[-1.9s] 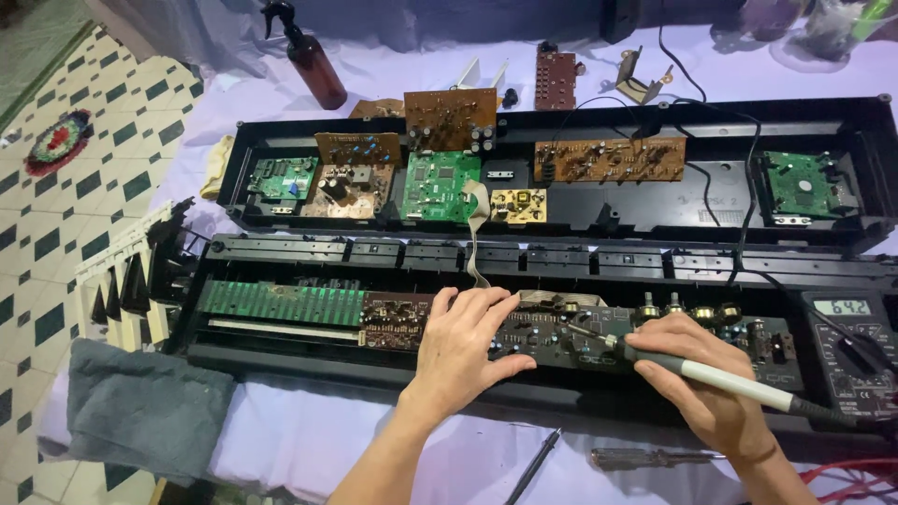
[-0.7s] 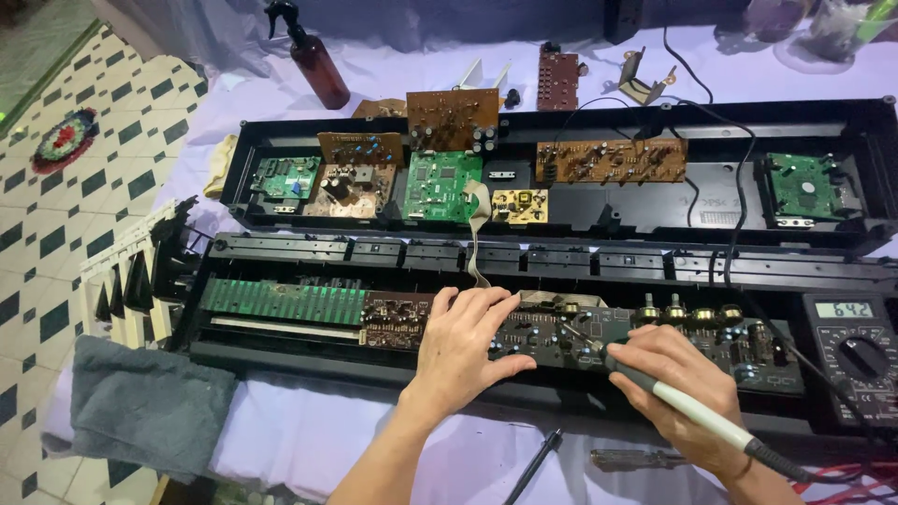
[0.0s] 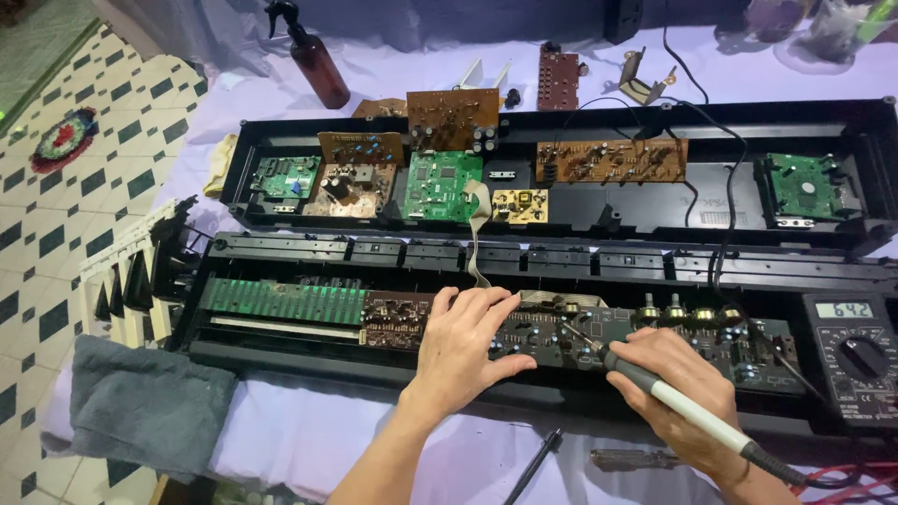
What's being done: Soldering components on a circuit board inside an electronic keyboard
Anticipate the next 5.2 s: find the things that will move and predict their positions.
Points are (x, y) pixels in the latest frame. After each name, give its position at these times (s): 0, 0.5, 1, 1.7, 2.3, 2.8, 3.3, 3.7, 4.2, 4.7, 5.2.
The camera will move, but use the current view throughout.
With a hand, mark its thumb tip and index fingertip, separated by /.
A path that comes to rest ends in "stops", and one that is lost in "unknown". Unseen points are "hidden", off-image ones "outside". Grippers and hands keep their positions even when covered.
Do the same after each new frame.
white and gray soldering iron: (669, 397) (678, 390) (688, 375) (690, 373) (690, 378) (686, 385) (676, 396) (707, 380) (704, 375) stops
right hand: (610, 377)/(617, 350) (615, 369)/(620, 350) (629, 365)/(624, 341) (628, 364)/(624, 340) (630, 365)/(628, 343) (624, 373)/(621, 349) (619, 380)/(614, 357) (644, 364)/(638, 349) stops

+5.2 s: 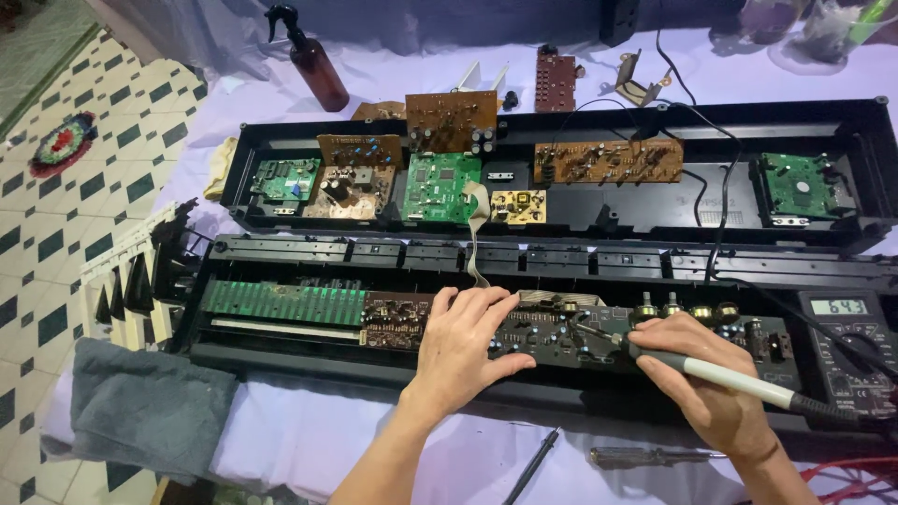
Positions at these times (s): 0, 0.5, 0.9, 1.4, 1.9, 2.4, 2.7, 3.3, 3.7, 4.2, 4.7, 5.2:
white and gray soldering iron: (703, 370) (711, 361) (713, 361) (710, 368) (712, 363) (706, 375) (672, 379) (664, 379) (668, 371) (669, 369) (666, 370) (662, 375)
right hand: (641, 360)/(634, 342) (651, 352)/(642, 336) (655, 352)/(643, 335) (651, 362)/(641, 340) (653, 358)/(644, 341) (648, 367)/(634, 346) (621, 368)/(614, 345) (612, 368)/(600, 344) (616, 365)/(606, 341) (618, 363)/(607, 339) (615, 361)/(606, 337) (610, 365)/(603, 340)

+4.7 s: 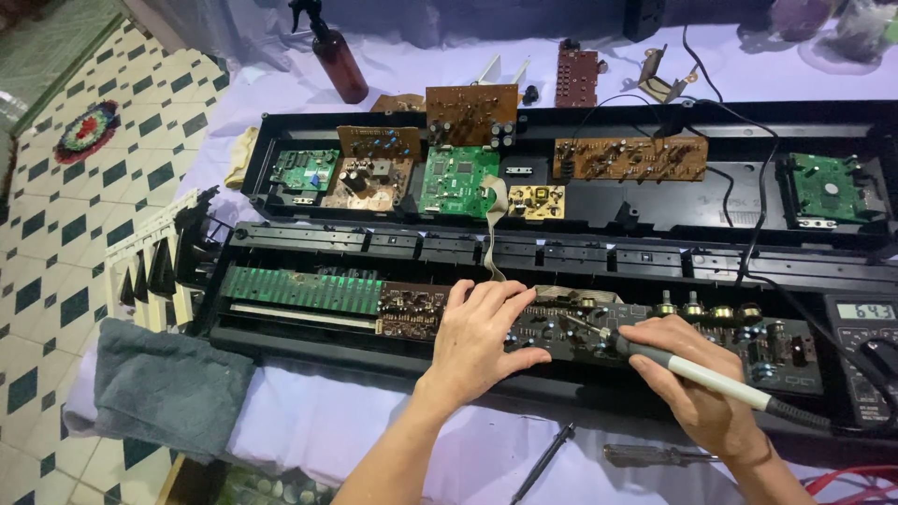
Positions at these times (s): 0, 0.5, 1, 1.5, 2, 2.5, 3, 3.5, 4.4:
white and gray soldering iron: (686, 369) (682, 375) (688, 377) (691, 375) (698, 361) (677, 368) (679, 366) (674, 372) (668, 376)
right hand: (634, 359)/(625, 334) (628, 362)/(622, 337) (634, 362)/(629, 340) (636, 363)/(630, 338) (647, 351)/(632, 332) (624, 359)/(616, 333) (627, 357)/(617, 333) (621, 361)/(615, 335) (616, 363)/(616, 339)

